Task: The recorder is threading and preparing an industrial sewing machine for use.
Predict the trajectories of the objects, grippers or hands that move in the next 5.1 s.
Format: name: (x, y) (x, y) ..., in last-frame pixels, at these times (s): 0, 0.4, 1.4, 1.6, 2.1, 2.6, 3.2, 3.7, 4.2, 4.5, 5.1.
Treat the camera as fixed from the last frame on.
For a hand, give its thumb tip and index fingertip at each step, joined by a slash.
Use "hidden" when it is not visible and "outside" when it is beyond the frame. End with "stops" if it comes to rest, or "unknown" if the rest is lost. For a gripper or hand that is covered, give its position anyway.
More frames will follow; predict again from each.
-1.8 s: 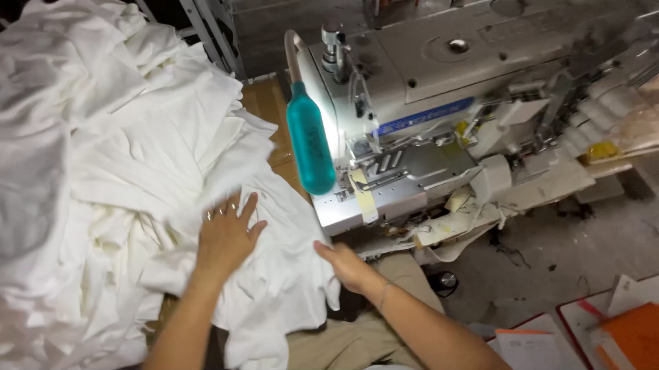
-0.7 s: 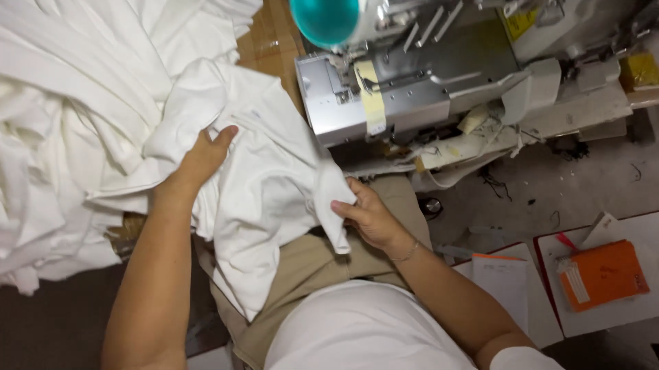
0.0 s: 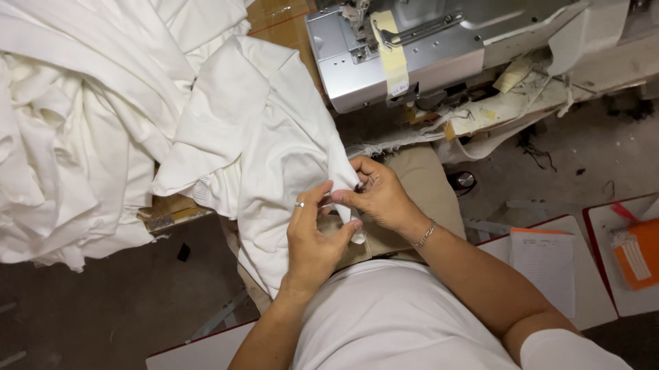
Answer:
white garment: (270, 154) (263, 150) (254, 142) (250, 145) (249, 144) (248, 148) (249, 146) (250, 144) (247, 143) (260, 186) (288, 119)
left hand: (364, 222)/(331, 182) (368, 224)/(323, 181) (309, 207)/(302, 189) (309, 207)/(301, 188) (291, 206)/(293, 204) (280, 200)/(283, 209) (277, 206)/(293, 202) (299, 207)/(298, 189) (272, 177)/(286, 178) (259, 73)/(245, 70) (326, 16)/(319, 20)
right hand: (331, 196)/(338, 175) (322, 196)/(333, 174) (352, 186)/(346, 182) (334, 199)/(330, 194) (349, 188)/(346, 182) (352, 175)/(343, 168) (357, 191)/(341, 187) (346, 200)/(346, 182) (318, 203)/(318, 196) (330, 144)/(333, 134) (391, 92)/(388, 92)

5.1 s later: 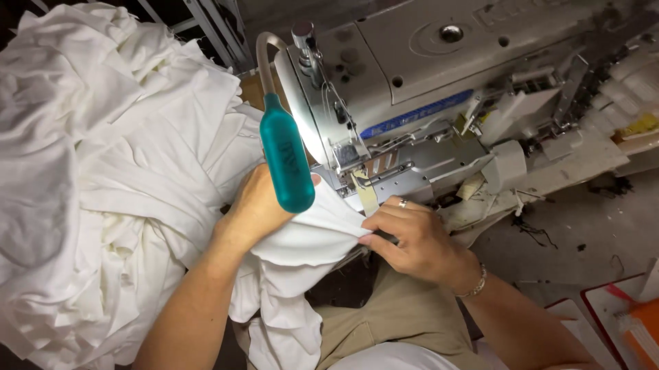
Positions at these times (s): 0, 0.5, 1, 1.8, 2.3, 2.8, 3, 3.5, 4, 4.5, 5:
white garment: (288, 257) (295, 252) (295, 257) (291, 256) (297, 248) (283, 248) (258, 237) (247, 230) (248, 220) (253, 222) (255, 222)
left hand: (312, 183)/(309, 180) (313, 174)/(304, 167) (286, 203)/(276, 191) (302, 185)/(279, 160) (319, 174)/(285, 141) (286, 256)/(257, 211) (218, 239)/(220, 210) (221, 233)/(214, 202) (221, 225)/(214, 199) stops
right hand: (362, 235)/(360, 234) (359, 222)/(361, 220) (351, 216)/(359, 216) (350, 215)/(357, 216) (350, 207)/(354, 210) (342, 219)/(341, 212) (336, 219)/(334, 212) (321, 213)/(322, 208) (325, 209)/(324, 203) stops

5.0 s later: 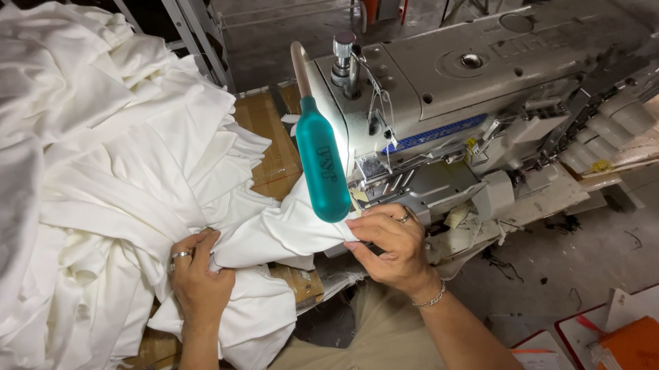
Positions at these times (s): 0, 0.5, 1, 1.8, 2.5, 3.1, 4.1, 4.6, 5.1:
white garment: (263, 259) (260, 257) (258, 252) (259, 252) (257, 248) (258, 247) (254, 239) (250, 245) (245, 257)
left hand: (221, 262)/(217, 234) (220, 262)/(216, 233) (219, 259)/(215, 232) (217, 259)/(212, 229) (216, 253)/(209, 229) (217, 255)/(210, 228) (214, 248)/(208, 225) (211, 250)/(206, 227) (217, 256)/(203, 234)
right hand: (346, 242)/(348, 233) (346, 239)/(345, 232) (353, 232)/(351, 214) (342, 194)/(347, 190) (333, 200)/(337, 194) (358, 207)/(357, 191) (306, 191)/(310, 182) (326, 206)/(322, 213) (319, 197)/(320, 188)

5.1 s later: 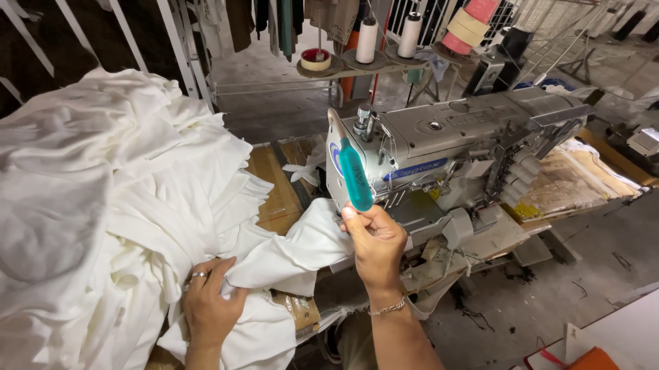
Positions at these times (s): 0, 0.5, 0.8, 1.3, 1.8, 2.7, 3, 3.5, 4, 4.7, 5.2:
white garment: (268, 283) (284, 297) (284, 297) (284, 297) (284, 297) (284, 297) (284, 297) (296, 296) stops
left hand: (242, 282)/(233, 260) (375, 234)/(348, 179) (368, 233)/(368, 233) (413, 286)/(421, 278) (394, 291)/(382, 292) (377, 264)/(375, 249) (379, 255)/(380, 256) (370, 236)/(369, 237) (367, 235)/(368, 238) (365, 231)/(365, 235) (366, 229)/(367, 233)
right hand: (345, 214)/(346, 208) (411, 261)/(410, 254) (438, 263)/(440, 256) (404, 261)/(402, 243) (377, 298)/(375, 284) (382, 245)/(371, 239) (380, 247)/(373, 247) (379, 234)/(382, 240) (376, 233)/(378, 237) (377, 234)/(376, 233) (374, 239)/(373, 231)

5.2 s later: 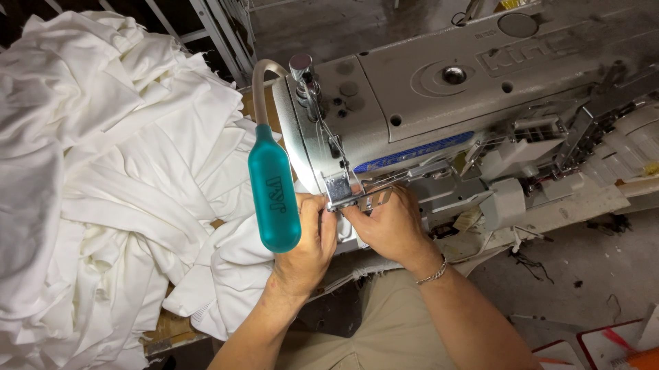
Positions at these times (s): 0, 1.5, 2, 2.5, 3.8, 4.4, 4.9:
white garment: (243, 269) (251, 255) (251, 241) (253, 265) (229, 266) stops
left hand: (328, 204)/(329, 208) (325, 207)/(321, 193) (323, 209)/(324, 200) (334, 213)/(328, 202) (317, 193)/(324, 193) stops
right hand: (349, 207)/(351, 197) (341, 201)/(357, 209) (348, 203)/(356, 206) (348, 204)/(353, 205) (345, 198)/(352, 193) (340, 199)/(348, 187) (342, 194)/(348, 190)

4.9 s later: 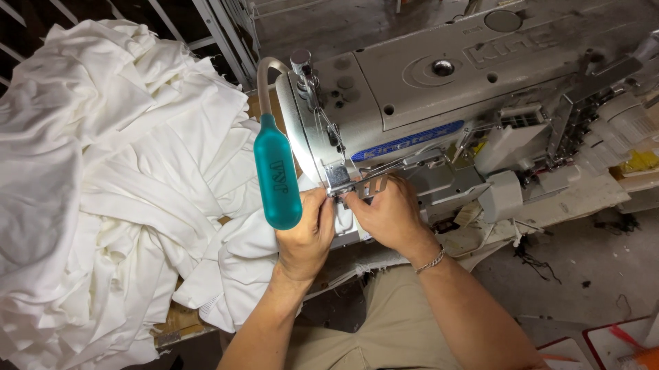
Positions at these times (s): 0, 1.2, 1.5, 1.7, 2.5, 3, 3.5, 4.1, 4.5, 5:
white garment: (245, 262) (245, 262) (244, 263) (246, 263) (246, 264) (248, 269) (250, 271) (254, 273) stops
left hand: (327, 194)/(330, 194) (331, 194)/(335, 197) (328, 193)/(332, 195) (328, 193)/(334, 199) (338, 203)/(323, 198) (332, 200)/(314, 187) (334, 201)/(320, 189) (346, 198)/(343, 205) (342, 200)/(338, 208) (338, 201)/(335, 207)
right hand: (350, 195)/(356, 191) (348, 194)/(352, 197) (346, 198)/(355, 198) (345, 197)/(356, 198) (345, 194)/(357, 197) (354, 198)/(366, 202) (355, 201)/(363, 202) (355, 199)/(368, 207) stops

